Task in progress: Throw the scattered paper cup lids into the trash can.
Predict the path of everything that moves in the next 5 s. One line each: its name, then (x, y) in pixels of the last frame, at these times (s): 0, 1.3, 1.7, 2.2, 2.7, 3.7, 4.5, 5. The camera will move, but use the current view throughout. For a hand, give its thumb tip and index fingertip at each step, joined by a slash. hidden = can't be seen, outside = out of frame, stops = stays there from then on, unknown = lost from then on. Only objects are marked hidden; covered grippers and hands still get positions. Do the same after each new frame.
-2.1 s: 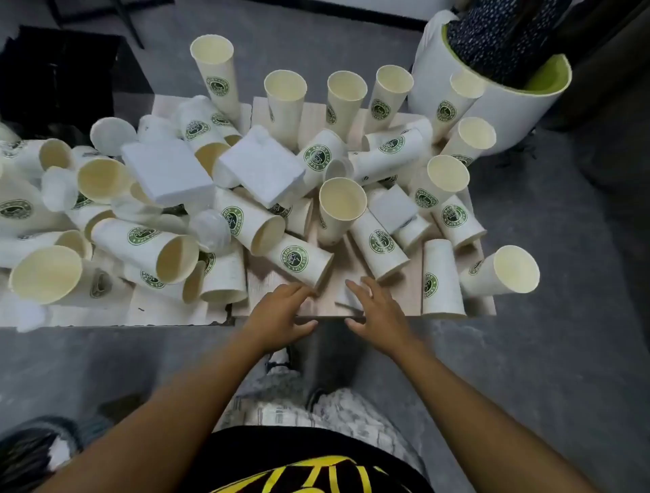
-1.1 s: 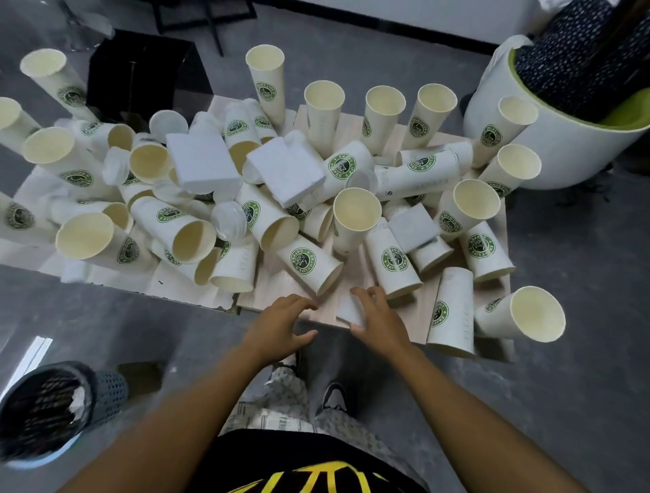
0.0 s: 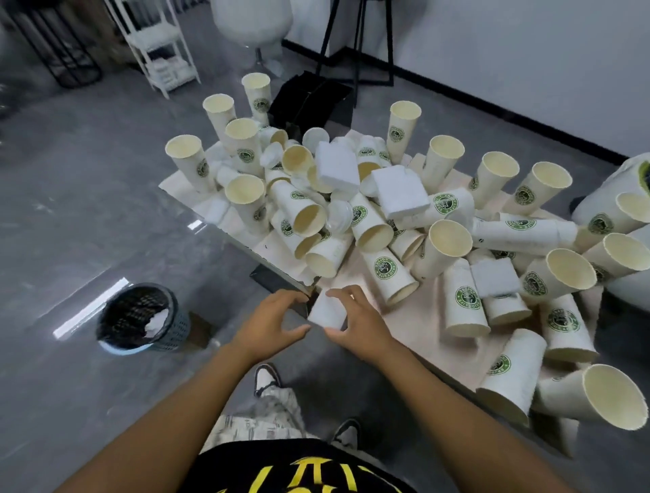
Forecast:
small white foam piece: (328, 310) (170, 215) (164, 219) (150, 222) (92, 272) (105, 306) hidden hidden
small white foam block: (215, 209) (215, 209) (213, 211) (188, 218) (121, 265) (127, 306) hidden hidden
left hand: (310, 328)/(307, 300) (169, 224)/(164, 206) (161, 228)/(155, 210) (146, 230)/(142, 214) (90, 282)/(82, 267) (112, 318)/(106, 309) (154, 213)/(151, 190) (258, 203)/(258, 170)
right hand: (328, 330)/(327, 293) (181, 229)/(190, 205) (203, 222)/(217, 199) (179, 231)/(190, 204) (116, 278)/(121, 257) (129, 315)/(132, 296) (155, 216)/(171, 190) (270, 216)/(293, 188)

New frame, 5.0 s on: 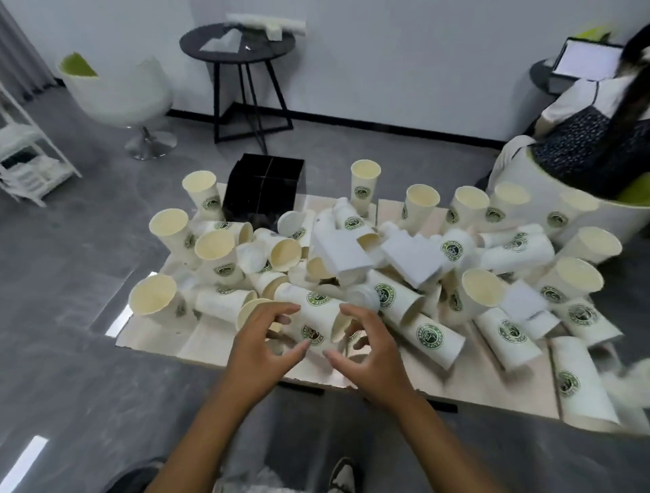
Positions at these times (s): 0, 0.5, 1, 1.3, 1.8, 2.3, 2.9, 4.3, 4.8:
large square foam block: (343, 254) (343, 254) (349, 256) (348, 255) (344, 242) (228, 263) (5, 443) outside outside
large notched foam block: (412, 256) (412, 256) (408, 255) (403, 255) (399, 240) (290, 227) (78, 369) outside outside
left hand: (308, 345)/(300, 310) (341, 268)/(333, 224) (357, 275)/(352, 225) (356, 271)/(351, 225) (357, 260)/(342, 210) (262, 282)/(214, 239) (22, 471)/outside outside outside
right hand: (328, 353)/(340, 311) (377, 276)/(397, 242) (398, 266)/(422, 237) (400, 271)/(418, 239) (398, 255)/(410, 227) (295, 245)/(293, 209) (66, 411)/(48, 361) outside outside/(75, 486)

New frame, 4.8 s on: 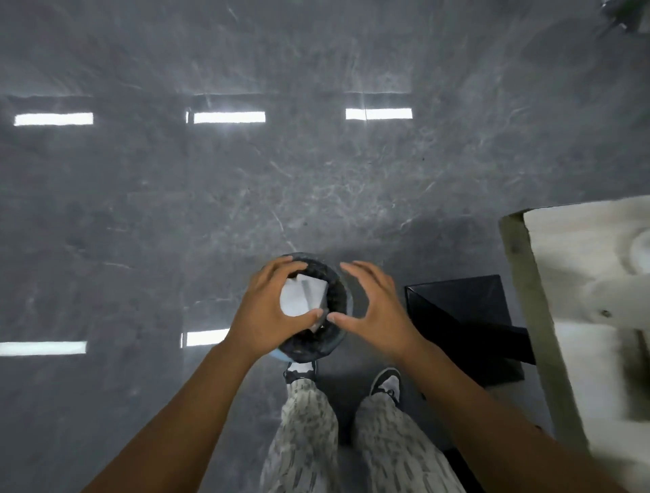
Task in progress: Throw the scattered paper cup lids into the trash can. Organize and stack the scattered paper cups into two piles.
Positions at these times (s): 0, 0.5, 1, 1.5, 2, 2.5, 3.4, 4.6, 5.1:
left hand: (320, 313)/(306, 266) outside unknown
right hand: (329, 314)/(342, 264) outside unknown

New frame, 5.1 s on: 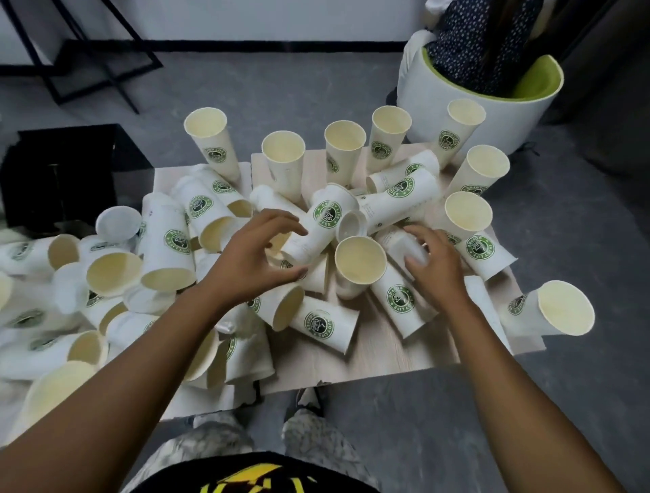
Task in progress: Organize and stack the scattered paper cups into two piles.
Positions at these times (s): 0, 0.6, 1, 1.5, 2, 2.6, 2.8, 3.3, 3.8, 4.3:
flat white foam square: (408, 250) (330, 198) (180, 220) outside outside outside outside outside stops
left hand: (306, 270)/(305, 233) (205, 267)/(189, 226) (47, 302)/(1, 253) outside outside outside outside outside outside outside
right hand: (410, 261)/(406, 230) (328, 214)/(319, 172) (162, 244)/(136, 198) outside outside outside outside outside outside outside

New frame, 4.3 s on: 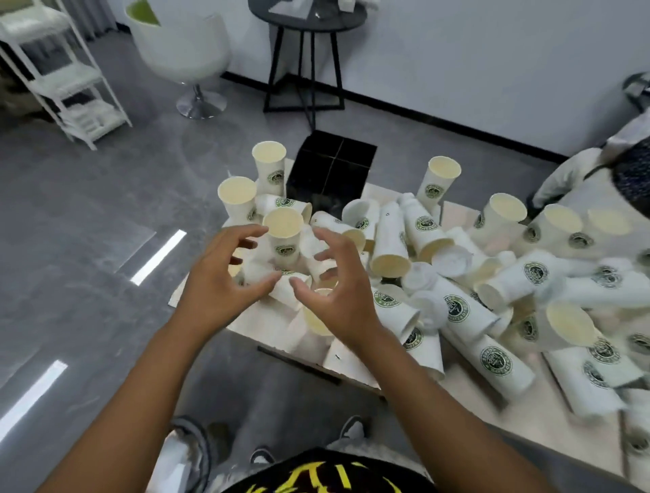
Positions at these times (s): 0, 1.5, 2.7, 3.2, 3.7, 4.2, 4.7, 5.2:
white paper cup with green logo: (391, 241) (391, 241) (387, 220) (365, 225) (313, 228) (275, 242) (277, 286) (276, 308)
white paper cup with green logo: (317, 317) (317, 317) (317, 317) (317, 317) (317, 317) (317, 317) (328, 316) (345, 297)
left hand: (280, 278)/(267, 232) (380, 251)/(393, 223) (389, 200)/(395, 197) (357, 207)/(365, 201) (300, 232)/(297, 197) (268, 274)/(253, 209) (276, 317)/(264, 258) (275, 338)/(265, 285)
right hand: (292, 282)/(316, 233) (432, 267)/(458, 231) (443, 269)/(462, 229) (396, 271)/(416, 219) (308, 260)/(336, 210) (273, 272)/(292, 223) (307, 331)/(324, 285) (328, 320)/(345, 268)

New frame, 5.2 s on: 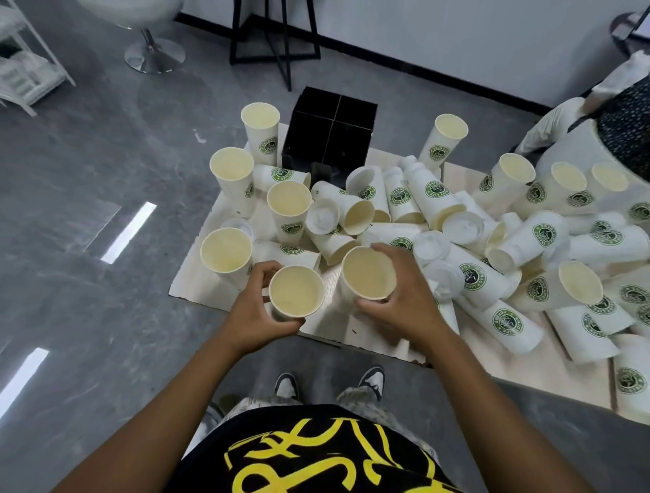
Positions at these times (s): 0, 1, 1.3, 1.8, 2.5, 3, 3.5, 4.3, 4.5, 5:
white paper cup with green logo: (296, 293) (298, 296) (298, 304) (298, 296) (307, 289) (307, 291) (306, 290) (300, 288) (292, 291) (279, 304)
white paper cup with green logo: (366, 275) (323, 271) (323, 280) (305, 286) (307, 285) (307, 286) (306, 285) (301, 284) (293, 286) (282, 296)
white paper cup with green logo: (388, 310) (388, 310) (388, 310) (361, 317) (358, 327) (360, 330) (374, 323) (368, 239) (322, 253) (296, 285)
left hand: (301, 325)/(283, 271) (315, 318)/(297, 266) (320, 326)/(299, 272) (315, 321)/(297, 252) (323, 320)/(312, 251) (323, 317)/(312, 257) (325, 316)/(311, 256) (312, 306)/(287, 237) (307, 308)/(280, 236) (306, 321)/(284, 252)
right hand: (358, 303)/(371, 248) (315, 303)/(326, 241) (317, 306)/(326, 252) (359, 333)/(371, 283) (374, 369)/(384, 326) (376, 366)/(386, 326) (382, 348)/(404, 308) (357, 268)/(399, 193) (307, 281)/(335, 206) (282, 313)/(297, 256)

